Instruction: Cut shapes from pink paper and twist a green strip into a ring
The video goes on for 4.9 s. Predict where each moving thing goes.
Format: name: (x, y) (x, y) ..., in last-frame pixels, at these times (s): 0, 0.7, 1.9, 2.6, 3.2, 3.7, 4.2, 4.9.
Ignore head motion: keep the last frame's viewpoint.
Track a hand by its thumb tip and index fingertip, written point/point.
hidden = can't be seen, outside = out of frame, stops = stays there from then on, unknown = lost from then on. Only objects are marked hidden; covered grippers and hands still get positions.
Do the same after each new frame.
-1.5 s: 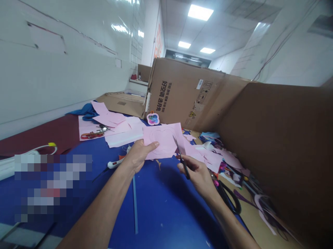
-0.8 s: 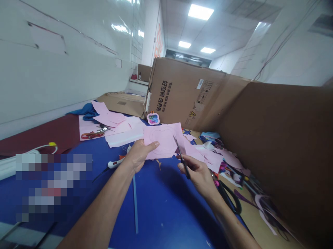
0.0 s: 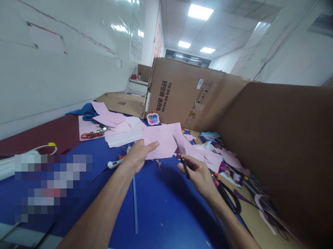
pink paper sheet with traced outlines: (163, 141) (163, 142) (165, 142) (159, 137) (156, 136) (176, 149) (183, 161) (167, 147)
small black-handled scissors: (182, 158) (182, 158) (183, 157) (179, 156) (180, 159) (204, 155) (206, 152) (195, 154)
left hand: (162, 143)/(161, 137) (164, 143)/(163, 139) (167, 143)/(165, 140) (161, 139)/(158, 134) (157, 139)/(154, 132) (176, 152)/(173, 146) (181, 162)/(180, 157) (166, 148)/(162, 141)
right hand: (178, 164)/(175, 158) (178, 164)/(176, 158) (180, 161)/(176, 156) (176, 165)/(174, 158) (177, 164)/(176, 157) (196, 152)/(201, 151) (196, 155)/(203, 153) (189, 158)/(189, 149)

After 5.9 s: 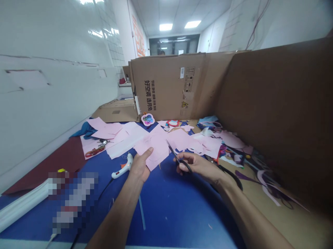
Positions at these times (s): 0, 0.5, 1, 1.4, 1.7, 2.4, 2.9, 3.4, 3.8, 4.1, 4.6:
left hand: (155, 148)/(151, 140) (158, 150)/(156, 143) (158, 151)/(158, 145) (158, 151)/(158, 145) (157, 151)/(157, 145) stops
right hand: (179, 167)/(175, 163) (180, 164)/(176, 161) (181, 161)/(175, 160) (181, 161)/(175, 161) (181, 161)/(175, 160) (181, 160)/(174, 160) (181, 161)/(175, 160) (178, 160)/(174, 162) (176, 160)/(175, 163) stops

